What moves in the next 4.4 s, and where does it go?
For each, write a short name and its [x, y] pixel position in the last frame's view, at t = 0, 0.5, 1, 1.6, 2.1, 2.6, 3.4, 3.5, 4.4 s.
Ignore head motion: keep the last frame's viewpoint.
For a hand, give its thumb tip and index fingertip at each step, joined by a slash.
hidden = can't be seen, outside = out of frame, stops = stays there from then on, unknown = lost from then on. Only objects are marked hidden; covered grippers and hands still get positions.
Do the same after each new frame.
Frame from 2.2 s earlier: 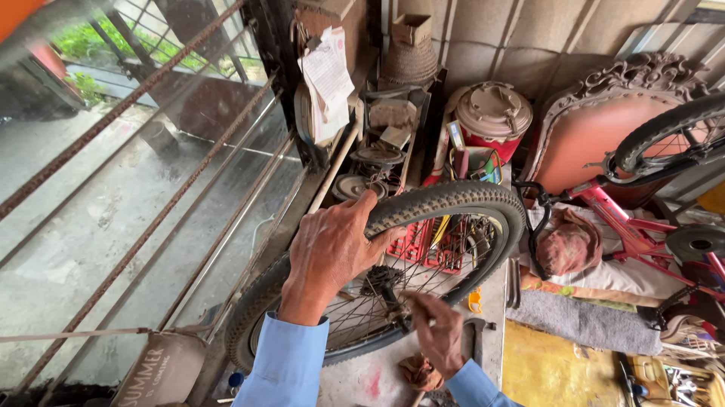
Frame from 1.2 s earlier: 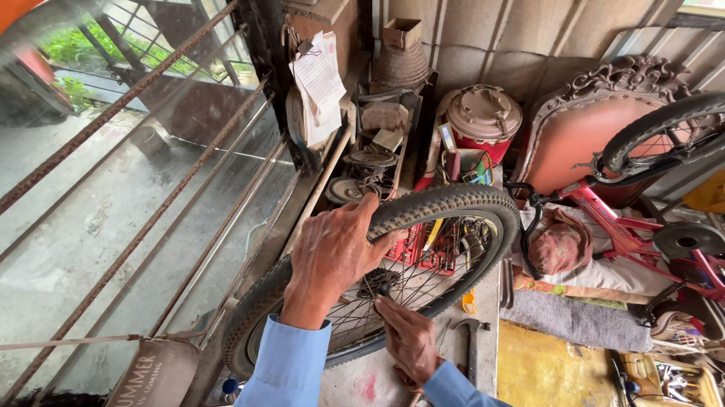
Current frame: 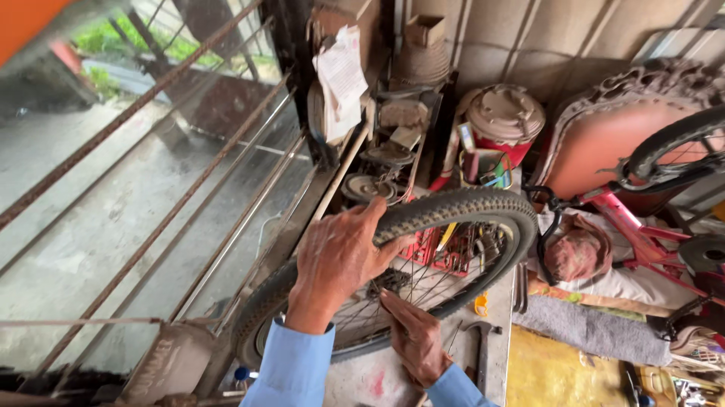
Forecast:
bicycle wheel with knobby black tire: [386, 283] [392, 277] [390, 275] [391, 274] [394, 273] [394, 275] [395, 274] [395, 273] [402, 302]
left hand: [408, 241]/[378, 213] [420, 233]/[389, 211] [411, 233]/[382, 208] [419, 235]/[388, 214] [426, 231]/[394, 209] [420, 235]/[391, 211] [418, 233]/[388, 209] [418, 232]/[388, 210] [451, 289]/[419, 260]
right hand: [390, 311]/[383, 293] [375, 310]/[362, 293] [389, 321]/[376, 306] [378, 320]/[373, 306] [407, 312]/[400, 296] [420, 323]/[414, 312] [453, 291]/[442, 283] [442, 299]/[428, 291] [487, 294]/[480, 286]

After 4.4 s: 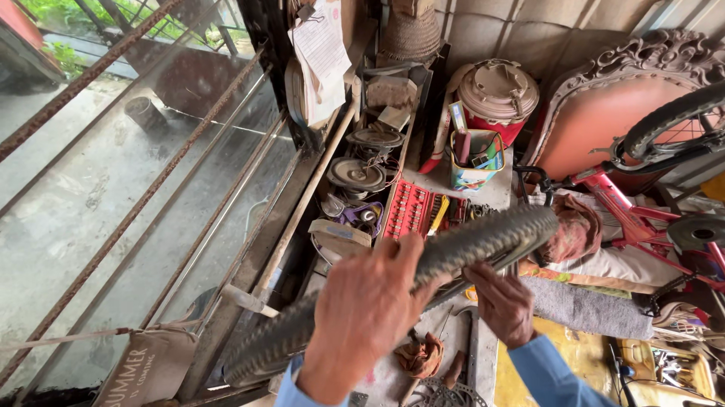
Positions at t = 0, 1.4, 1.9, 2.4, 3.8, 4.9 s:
bicycle wheel with knobby black tire: [391, 294] [390, 272] [383, 267] stops
left hand: [440, 285]/[407, 253] [424, 223]/[391, 200] [409, 212]/[379, 187] [408, 213]/[379, 187] [411, 209]/[381, 184] [410, 210]/[375, 192]
right hand: [478, 281]/[471, 273] [454, 266]/[438, 265] [453, 253]/[440, 249] [456, 250]/[446, 245] [448, 256]/[435, 245] [474, 248]/[453, 237]

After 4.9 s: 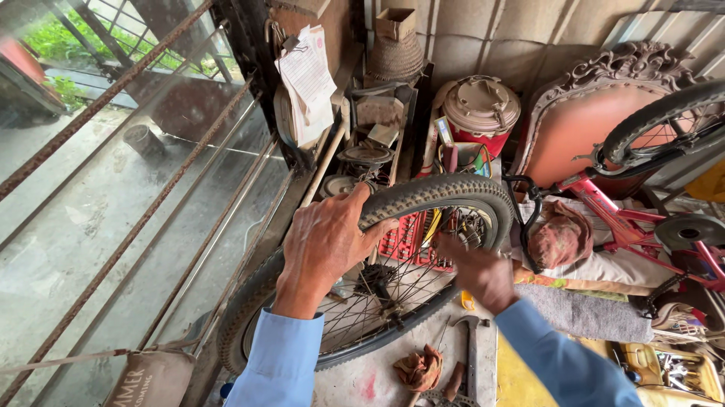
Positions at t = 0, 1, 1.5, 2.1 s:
right hand: [463, 258]/[443, 248] [459, 243]/[460, 232] [468, 261]/[460, 249] [466, 247]/[459, 236]

